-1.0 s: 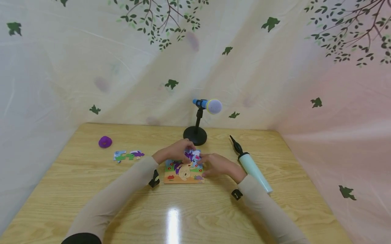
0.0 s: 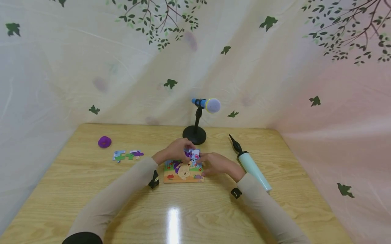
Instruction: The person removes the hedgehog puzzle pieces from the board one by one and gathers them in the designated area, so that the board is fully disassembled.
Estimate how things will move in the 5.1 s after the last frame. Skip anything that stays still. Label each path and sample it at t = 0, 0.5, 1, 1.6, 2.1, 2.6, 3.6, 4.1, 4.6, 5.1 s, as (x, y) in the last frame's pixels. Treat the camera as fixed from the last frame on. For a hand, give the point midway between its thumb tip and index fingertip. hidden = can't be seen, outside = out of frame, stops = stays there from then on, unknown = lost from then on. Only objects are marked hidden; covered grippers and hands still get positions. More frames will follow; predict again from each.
light blue jigsaw piece with pink butterfly: (193, 155) (190, 151) (175, 145) (158, 149) (154, 154) stops
left hand: (193, 156) (190, 152) (174, 146) (157, 149) (152, 154) (150, 155) (150, 156) (150, 156) (149, 156) (159, 155)

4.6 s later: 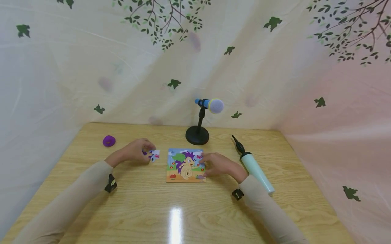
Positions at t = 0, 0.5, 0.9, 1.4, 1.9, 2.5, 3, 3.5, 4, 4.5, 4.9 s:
left hand: (153, 155) (162, 155) (172, 162) (175, 164) stops

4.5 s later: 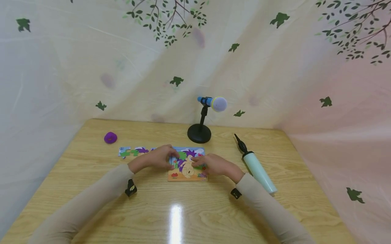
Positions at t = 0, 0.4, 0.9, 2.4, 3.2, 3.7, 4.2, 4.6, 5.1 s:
jigsaw piece with grass and purple spines: (175, 163) (175, 163) (175, 163) (175, 163) (175, 161) (175, 161) (174, 161) (161, 160) (145, 160)
left hand: (177, 163) (178, 164) (178, 163) (177, 164) (177, 163) (177, 163) (172, 162) (160, 161) (144, 162)

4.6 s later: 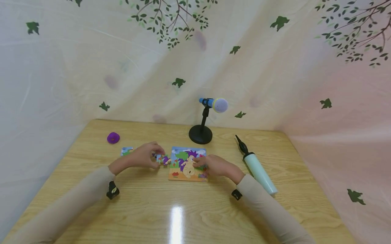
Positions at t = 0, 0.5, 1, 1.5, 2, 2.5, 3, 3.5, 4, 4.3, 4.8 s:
jigsaw piece with grass and purple spines: (163, 160) (147, 160) (136, 161) (131, 164) (126, 165) stops
left hand: (162, 161) (147, 162) (135, 163) (130, 166) (125, 167) (124, 167) (125, 167) (125, 167) (130, 165) (144, 161) (171, 162)

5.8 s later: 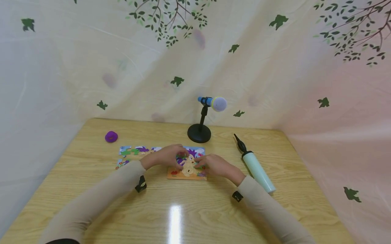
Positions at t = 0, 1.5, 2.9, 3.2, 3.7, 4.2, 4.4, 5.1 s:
beige jigsaw piece with hedgehog face: (188, 161) (188, 161) (188, 161) (184, 161) (167, 160) (151, 160) (147, 162) (141, 164)
left hand: (186, 163) (188, 161) (186, 161) (183, 160) (167, 158) (151, 159) (148, 160) (142, 162)

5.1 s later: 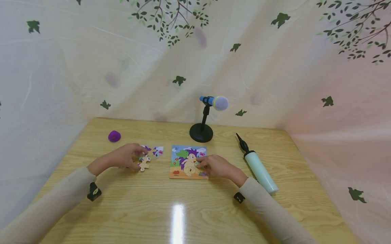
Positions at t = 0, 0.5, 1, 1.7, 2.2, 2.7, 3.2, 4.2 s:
left hand: (145, 161) (142, 162) (141, 162) (141, 163) (141, 163) (142, 162) (151, 157) (188, 162)

